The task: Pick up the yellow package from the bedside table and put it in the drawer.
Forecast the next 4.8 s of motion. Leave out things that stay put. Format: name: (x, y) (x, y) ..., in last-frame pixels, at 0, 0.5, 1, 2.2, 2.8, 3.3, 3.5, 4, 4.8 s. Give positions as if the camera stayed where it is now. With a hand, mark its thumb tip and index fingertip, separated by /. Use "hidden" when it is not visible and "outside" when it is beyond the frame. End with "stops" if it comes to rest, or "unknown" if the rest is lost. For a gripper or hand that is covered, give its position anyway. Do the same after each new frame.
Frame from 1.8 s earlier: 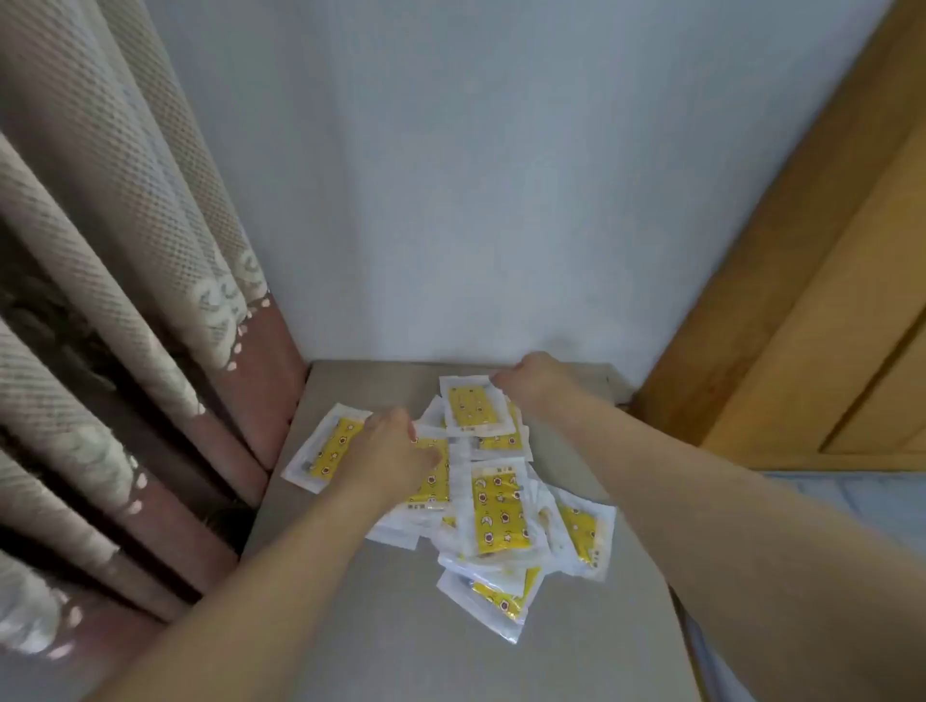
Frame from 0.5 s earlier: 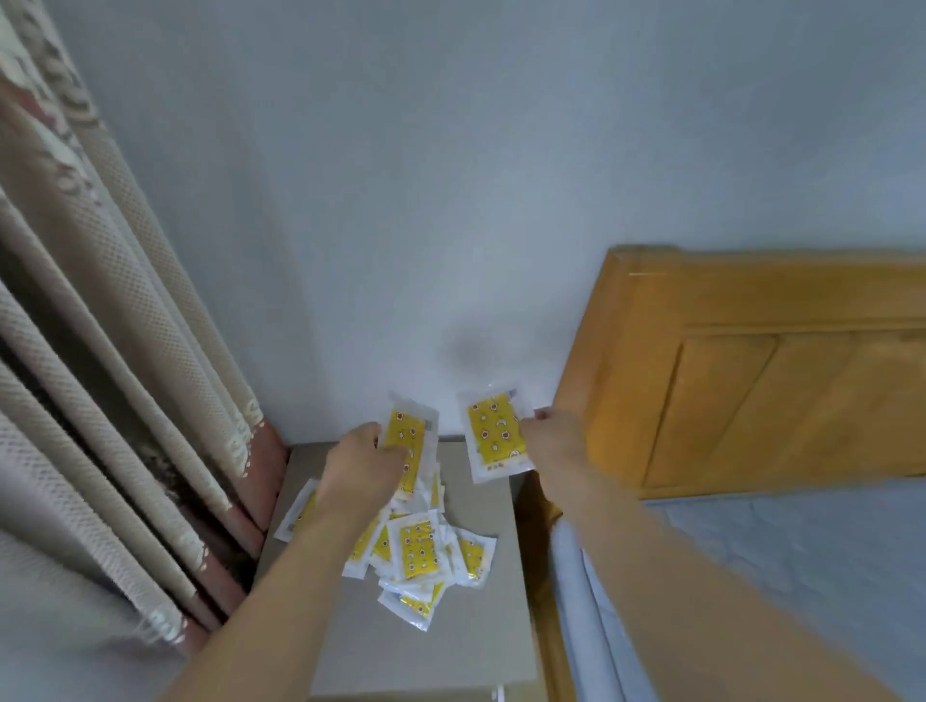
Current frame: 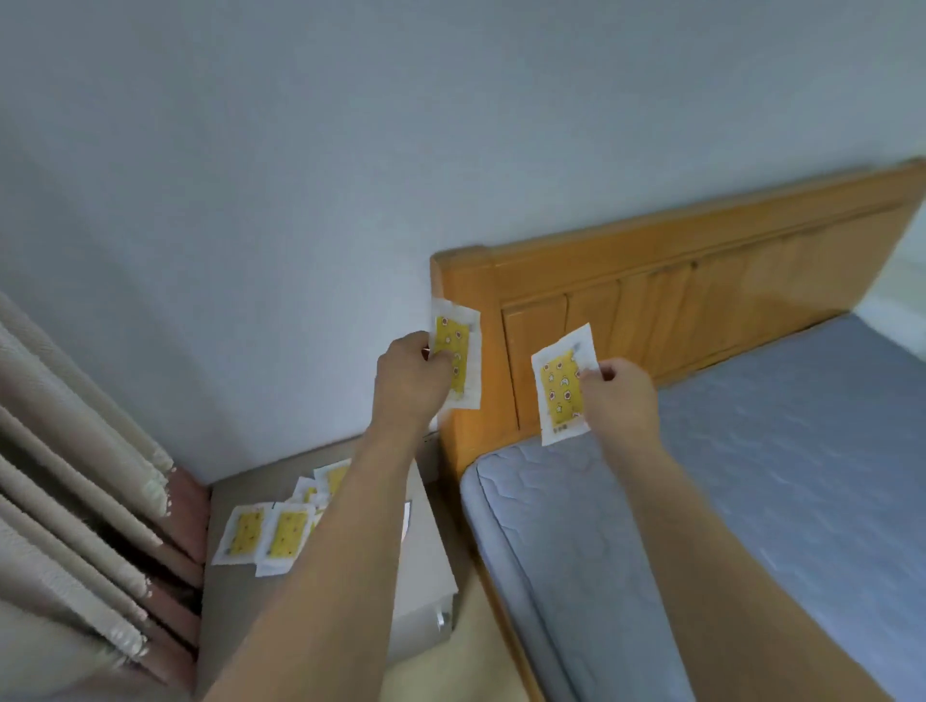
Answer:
yellow packet with white border: (453, 355) (912, 502) hidden hidden hidden hidden hidden hidden hidden
yellow packet with white border: (564, 386) outside hidden hidden hidden hidden hidden hidden hidden
left hand: (441, 353)/(446, 362) (887, 485)/(901, 495) unknown
right hand: (593, 368)/(582, 376) outside unknown

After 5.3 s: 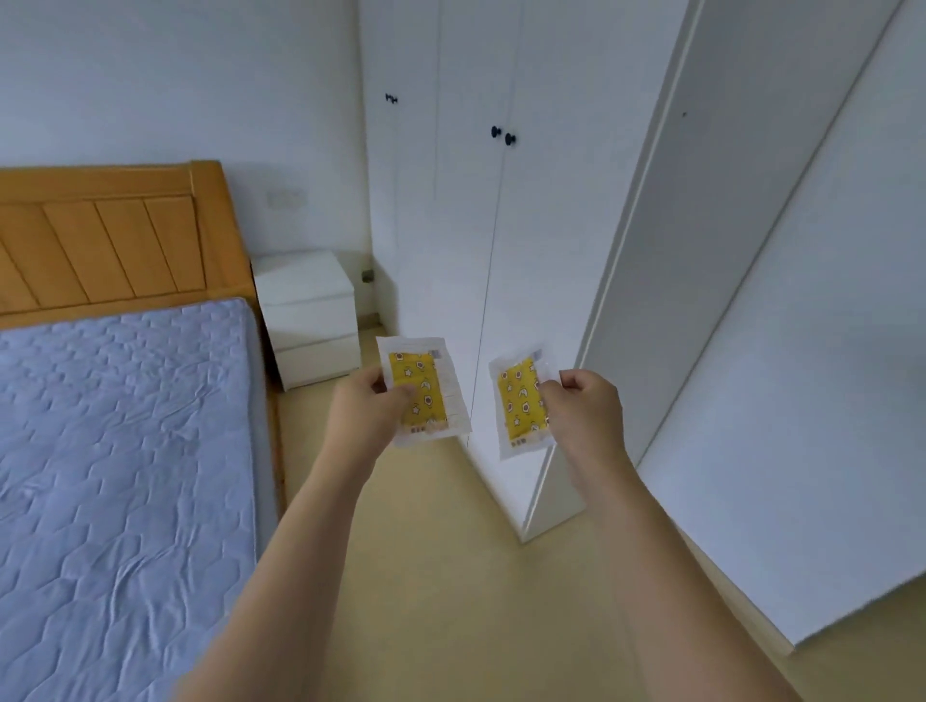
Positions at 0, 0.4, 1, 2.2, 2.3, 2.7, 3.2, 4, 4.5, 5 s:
yellow packet with white border: (421, 389) (377, 291) (306, 217) (289, 288) stops
yellow packet with white border: (522, 400) (440, 279) (355, 204) (316, 282) stops
white nightstand drawer: (313, 320) (313, 320) (313, 320) (313, 320) (313, 320) (313, 320) (313, 320) (315, 324) (324, 337) (329, 346)
left hand: (411, 388)/(418, 376) (367, 279)/(356, 269) (298, 207)/(290, 203) (283, 281)/(277, 278) (285, 283)/(278, 279) (285, 282)/(280, 284) (304, 311)/(301, 298) (305, 307)/(305, 309) (313, 326)/(313, 330) (315, 336)/(317, 339)
right hand: (550, 389)/(553, 405) (454, 269)/(456, 281) (366, 203)/(364, 206) (323, 279)/(317, 277) (319, 279)/(316, 278) (320, 279)/(317, 279) (324, 309)/(322, 295) (321, 304)/(327, 305) (332, 324)/(334, 327) (336, 332)/(338, 335)

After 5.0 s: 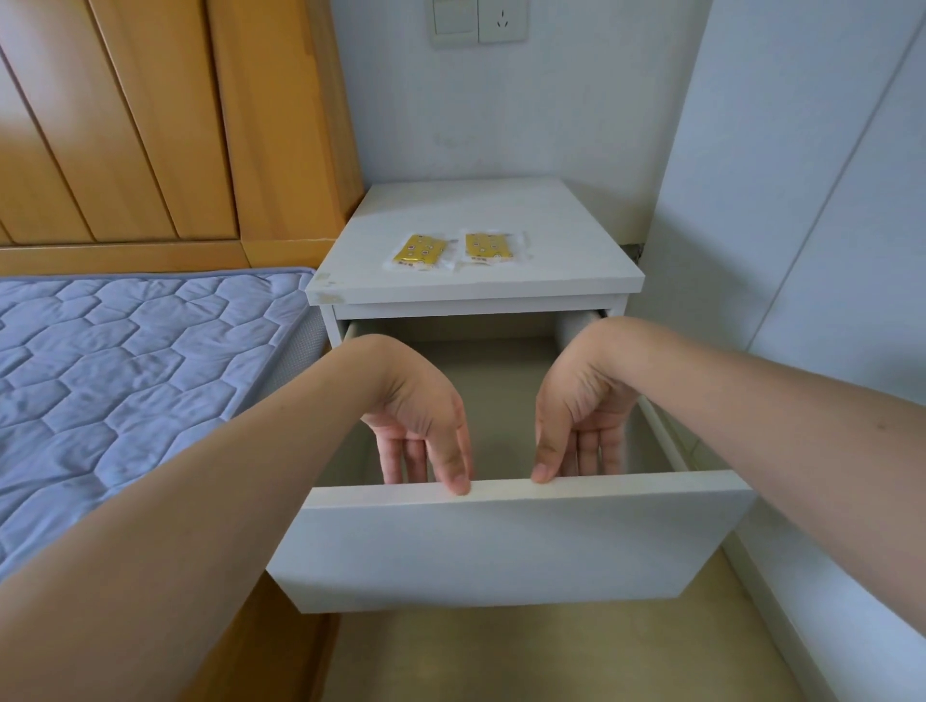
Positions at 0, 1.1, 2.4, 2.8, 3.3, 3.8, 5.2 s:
yellow packet with white border: (421, 252) (422, 244) (478, 458) (492, 492) (506, 504) (501, 499) hidden
yellow packet with white border: (491, 248) (485, 248) (551, 462) (570, 504) (580, 506) (580, 494) hidden
left hand: (451, 491)/(461, 495) (431, 242)/(400, 238) (476, 442)/(472, 435) (472, 467)/(467, 467) (481, 482)/(489, 487) (485, 372)/(468, 371) unknown
right hand: (552, 476)/(557, 488) (476, 243)/(507, 234) (560, 455)/(557, 443) (560, 484)/(582, 469) (585, 476)/(583, 478) (560, 390)/(552, 391) unknown

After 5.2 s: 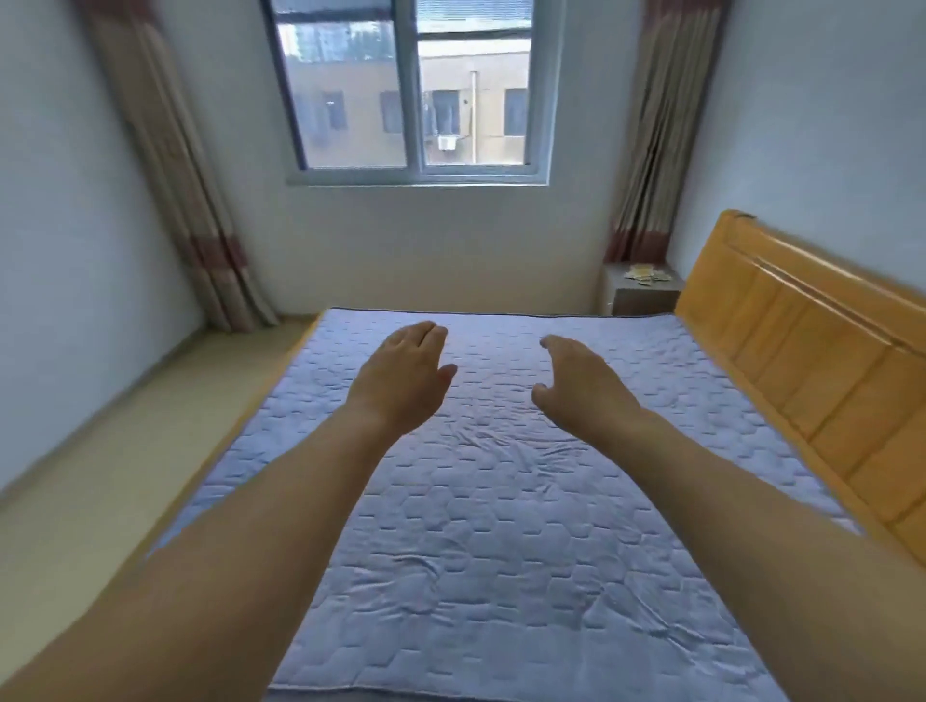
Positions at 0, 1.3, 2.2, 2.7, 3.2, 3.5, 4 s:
left hand: (451, 361)/(440, 324) outside (1, 175)/(5, 166) (140, 162)/(142, 155) (252, 153)/(258, 148) (307, 141)/(312, 136) (386, 143)/(393, 140)
right hand: (541, 383)/(545, 343) outside (53, 190)/(61, 181) (163, 173)/(171, 165) (266, 163)/(277, 159) (321, 154)/(331, 152) (392, 155)/(401, 153)

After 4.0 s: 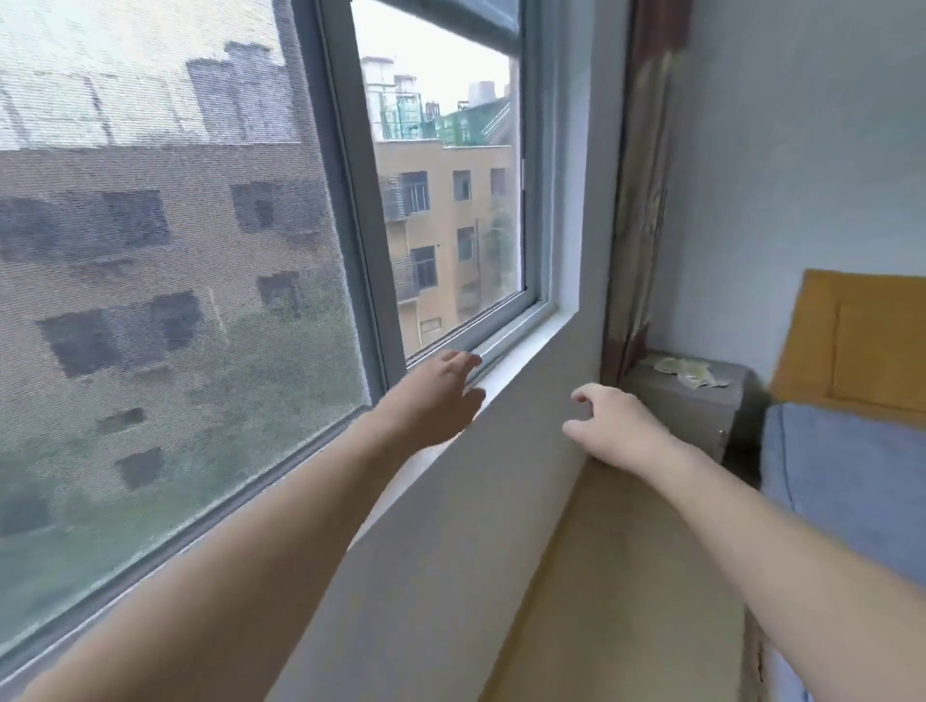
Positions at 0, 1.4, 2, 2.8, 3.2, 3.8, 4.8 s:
yellow packet with white border: hidden (670, 364) (670, 364) (673, 354) (718, 300) (883, 301) outside
yellow packet with white border: hidden (694, 370) (694, 370) (701, 359) (747, 310) (885, 307) outside
left hand: (480, 385)/(478, 355) (683, 276)/(679, 280) (680, 343)/(669, 344) (670, 354)/(667, 354) (716, 298)/(716, 297) (877, 291)/(884, 293) outside
right hand: (569, 421)/(570, 392) (717, 281)/(726, 280) (699, 348)/(706, 351) (705, 360)/(706, 359) (751, 309)/(752, 310) (889, 309)/(900, 305) outside

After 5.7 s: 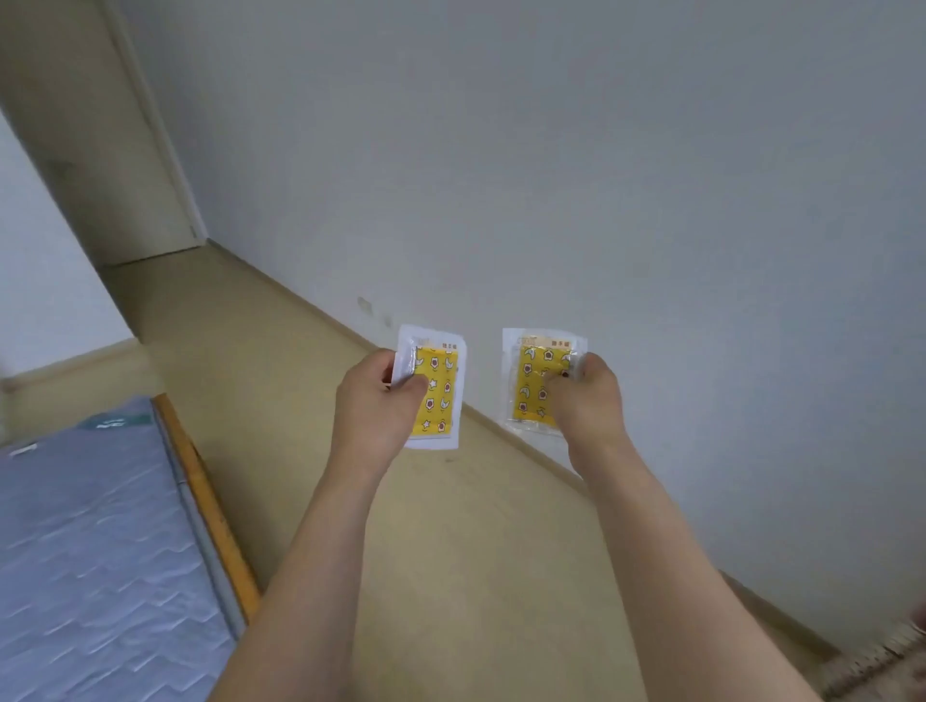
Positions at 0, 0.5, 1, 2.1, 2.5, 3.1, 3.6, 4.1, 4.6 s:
yellow packet with white border: (431, 388) (332, 265) (248, 219) (102, 177) outside outside outside outside outside
yellow packet with white border: (543, 381) (393, 250) (298, 209) (135, 174) (9, 178) outside outside outside outside
left hand: (414, 382)/(419, 384) (321, 256)/(321, 258) (241, 213)/(241, 215) (94, 174)/(93, 172) outside outside outside outside outside
right hand: (562, 387)/(555, 379) (405, 252)/(399, 247) (306, 210)/(299, 205) (142, 172)/(135, 169) (15, 179)/(8, 175) outside outside outside outside

